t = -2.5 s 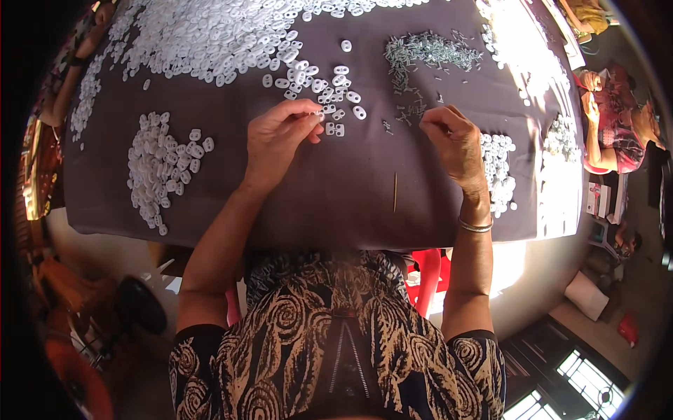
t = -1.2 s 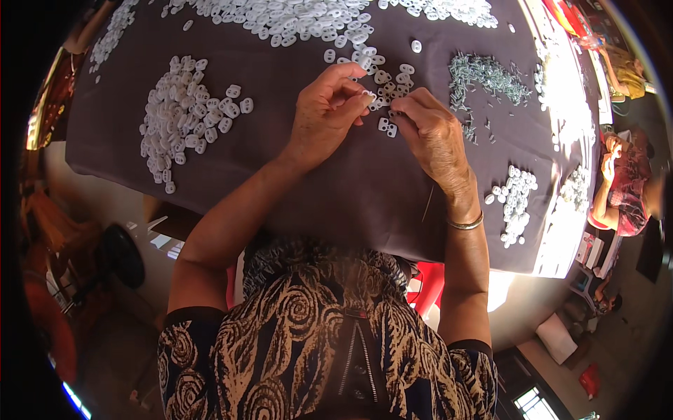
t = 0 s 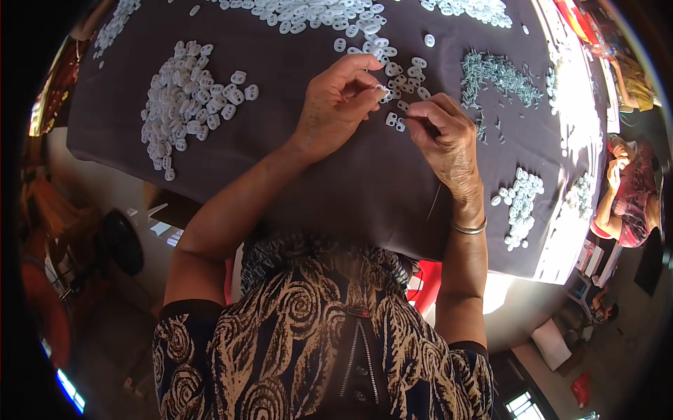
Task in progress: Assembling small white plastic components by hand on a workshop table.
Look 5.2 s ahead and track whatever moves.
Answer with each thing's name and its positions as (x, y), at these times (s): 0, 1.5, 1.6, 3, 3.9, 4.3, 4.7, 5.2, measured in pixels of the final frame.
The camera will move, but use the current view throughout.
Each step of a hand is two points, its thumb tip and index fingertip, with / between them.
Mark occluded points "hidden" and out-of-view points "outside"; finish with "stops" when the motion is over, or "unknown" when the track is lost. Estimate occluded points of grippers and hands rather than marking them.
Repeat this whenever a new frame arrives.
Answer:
white plastic two-hole base piece: (384, 92) (392, 96) (390, 95) (388, 97) (380, 85) (382, 85) (377, 79) (370, 75)
left hand: (383, 93)/(380, 68) (391, 99)/(392, 75) (392, 99)/(392, 74) (388, 105)/(388, 75) (377, 88)/(374, 74) (380, 87)/(378, 81) (377, 84)/(377, 76) (370, 77)/(369, 71)
right hand: (416, 118)/(416, 111) (437, 117)/(437, 113) (432, 111)/(430, 103) (394, 91)/(392, 91) (412, 112)/(413, 106) (401, 130)/(404, 120) (421, 106)/(423, 99) (450, 102)/(451, 96)

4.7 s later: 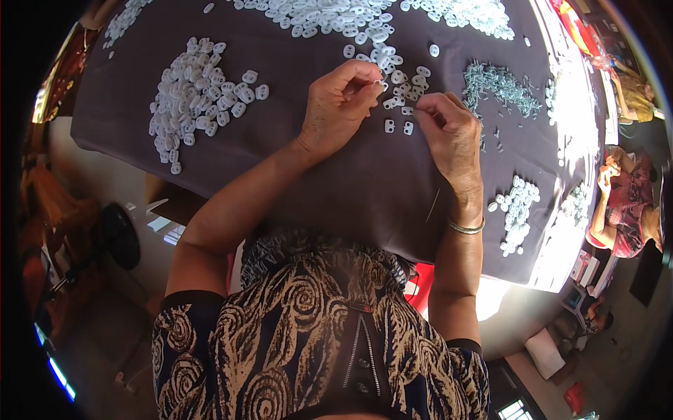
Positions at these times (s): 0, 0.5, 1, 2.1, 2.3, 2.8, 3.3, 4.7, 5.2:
white plastic two-hole base piece: (382, 85) (375, 81) (378, 83) (378, 84) (380, 87) (387, 93) (389, 95) (390, 100) (390, 102)
white oval plastic cap: (432, 117) (432, 117) (434, 114) (430, 111) (429, 111) (426, 97) (404, 81) (391, 90) (391, 94)
left hand: (381, 89)/(382, 82) (375, 83)/(374, 77) (377, 86)/(375, 79) (377, 87)/(377, 81) (380, 89)/(380, 84) (390, 96)/(388, 86) (388, 99)/(387, 80) stops
right hand: (423, 112)/(425, 106) (451, 110)/(451, 103) (435, 119)/(440, 110) (445, 111)/(446, 96) (434, 114)/(436, 104) (430, 100)/(430, 94) (412, 79)/(409, 74) (398, 88)/(396, 86) (399, 96)/(396, 92)

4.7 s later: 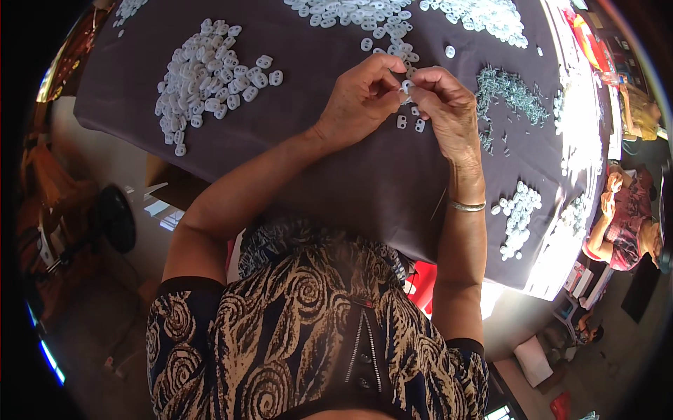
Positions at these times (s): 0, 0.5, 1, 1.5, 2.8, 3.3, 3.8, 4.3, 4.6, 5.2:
white plastic two-hole base piece: (405, 98) (404, 100) (406, 99) (398, 85) (407, 92) (410, 92) (410, 91) hidden hidden hidden
white oval plastic cap: (407, 87) (406, 91) (431, 80) (430, 74) (411, 81) (412, 79) (414, 80) (440, 96) (464, 96) (456, 107)
left hand: (403, 96)/(403, 70) (402, 100)/(400, 74) (402, 101)/(404, 75) (398, 91)/(409, 81) (406, 95)/(411, 87) (407, 96)/(415, 90) (406, 91)/(410, 90) stops
right hand: (414, 86)/(413, 84) (414, 94)/(412, 90) (436, 85)/(436, 81) (436, 81)/(434, 70) (417, 86)/(415, 77) (417, 85)/(415, 77) (419, 86)/(417, 77) (455, 92)/(447, 88) (469, 99)/(467, 89) (485, 106)/(483, 100)

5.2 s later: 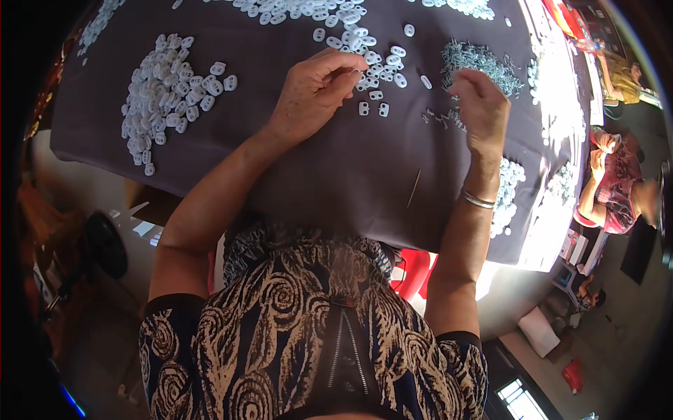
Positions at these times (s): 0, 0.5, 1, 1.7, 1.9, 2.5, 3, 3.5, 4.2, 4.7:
white plastic two-hole base piece: hidden (358, 73) (360, 74) (360, 74) (361, 74) (362, 73) (361, 74) (367, 79) stops
tiny metal spring: hidden hidden hidden hidden hidden hidden hidden (401, 108) (378, 70) (374, 70)
right hand: (454, 81)/(451, 75) (442, 118)/(441, 114) (435, 118)/(436, 114) (441, 116)/(439, 115) (438, 111)/(435, 109) (427, 114)/(429, 101) (427, 113)/(428, 107) (406, 110)/(410, 106) (389, 69)/(382, 66) (386, 69)/(380, 69)

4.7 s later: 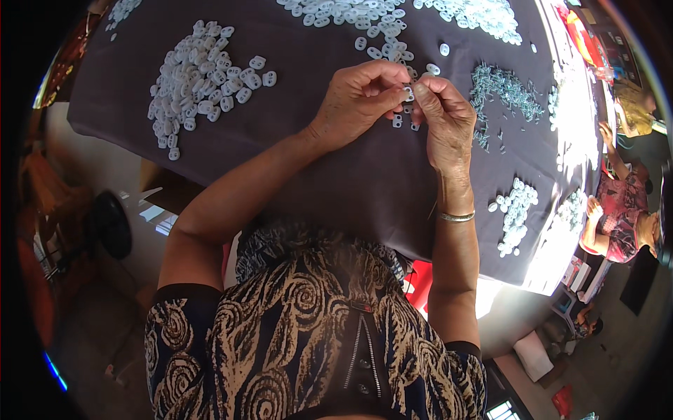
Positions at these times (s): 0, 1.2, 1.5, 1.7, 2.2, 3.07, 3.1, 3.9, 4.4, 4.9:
left hand: (404, 92)/(410, 83) (397, 87)/(397, 67) (396, 90)/(399, 69) (399, 91)/(408, 82) (403, 102)/(408, 100) (400, 105)/(406, 105) (399, 105)/(404, 104) (400, 98)/(402, 95) stops
right hand: (422, 86)/(416, 85) (406, 95)/(406, 94) (409, 93)/(407, 96) (411, 99)/(410, 101) (418, 109)/(418, 102) (410, 102)/(412, 100) (409, 102)/(411, 100) (458, 104)/(461, 98) (454, 107)/(457, 107) (446, 110)/(446, 104)

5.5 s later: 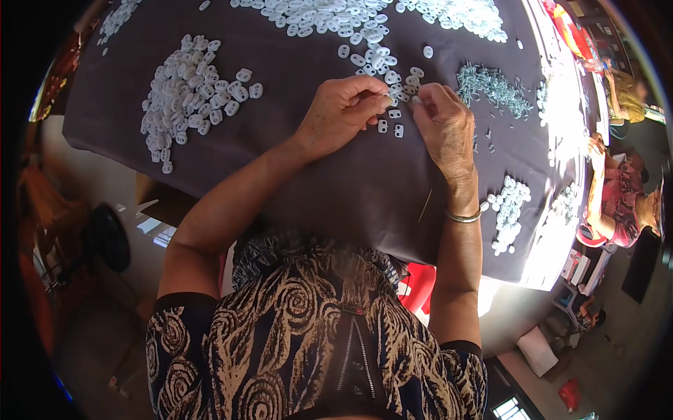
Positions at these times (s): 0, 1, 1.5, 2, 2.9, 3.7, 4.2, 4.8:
white oval plastic cap: (416, 101) (431, 117) (431, 117) hidden hidden hidden hidden hidden
white oval plastic cap: (417, 101) (417, 101) (425, 86) (407, 89) (401, 89) (392, 92) (395, 95) (394, 103)
right hand: (420, 102)/(425, 96) (434, 86)/(437, 81) (429, 89)/(433, 88) (414, 91)/(411, 83) (408, 92)/(408, 84) (400, 97)/(400, 89) (387, 105)/(399, 89) (387, 108)/(393, 90)

